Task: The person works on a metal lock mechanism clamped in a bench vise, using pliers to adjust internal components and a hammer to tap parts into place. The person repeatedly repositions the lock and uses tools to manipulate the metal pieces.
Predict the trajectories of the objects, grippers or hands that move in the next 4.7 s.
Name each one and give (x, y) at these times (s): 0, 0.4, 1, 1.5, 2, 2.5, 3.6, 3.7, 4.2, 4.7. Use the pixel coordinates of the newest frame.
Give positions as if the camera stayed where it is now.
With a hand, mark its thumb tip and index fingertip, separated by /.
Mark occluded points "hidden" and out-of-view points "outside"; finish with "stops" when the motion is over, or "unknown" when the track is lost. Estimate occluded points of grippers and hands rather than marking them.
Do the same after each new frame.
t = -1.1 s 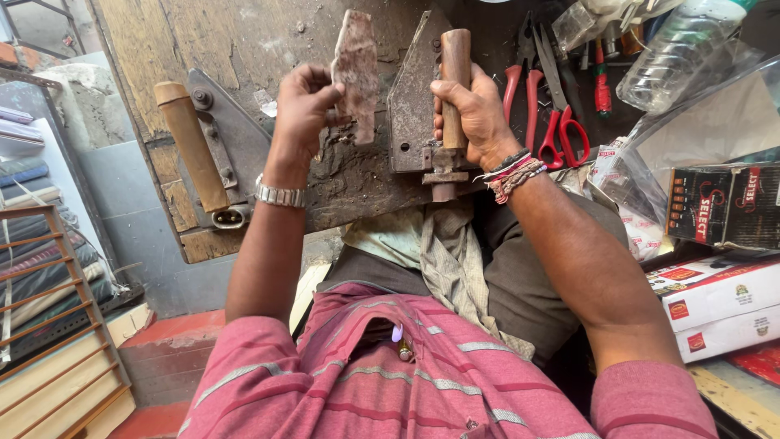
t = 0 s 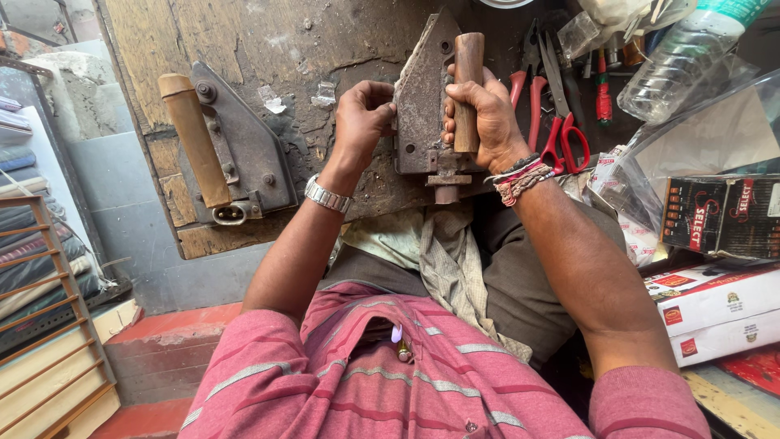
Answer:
left hand: (393, 103)/(393, 92) (390, 115)/(394, 97) (399, 120)/(390, 98) (401, 94)/(396, 64) (405, 92)/(404, 72) (388, 98)/(394, 77) (403, 139)/(402, 101) (404, 137)/(403, 100) (389, 118)/(393, 74) (415, 95)/(402, 49)
right hand: (452, 87)/(451, 70) (452, 88)/(451, 70) (451, 77)/(450, 73) (475, 84)/(486, 80) (475, 90)/(487, 73) (456, 85)/(454, 76) (468, 86)/(461, 74) (468, 88)/(461, 74) (464, 90)/(461, 76) (455, 92)/(456, 78)

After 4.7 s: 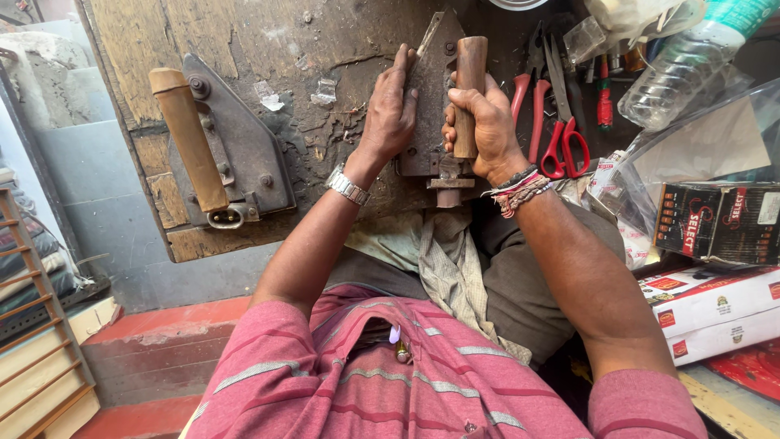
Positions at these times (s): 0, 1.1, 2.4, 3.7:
rusty metal clothes iron with wooden handle: (440, 105) (426, 104) (436, 107) (421, 91)
left hand: (412, 92)/(400, 44) (357, 106)/(360, 85) (372, 144)/(378, 94) (381, 162)/(370, 99)
right hand: (455, 91)/(455, 77) (477, 90)/(478, 77) (489, 132)/(486, 109) (480, 112)/(470, 99)

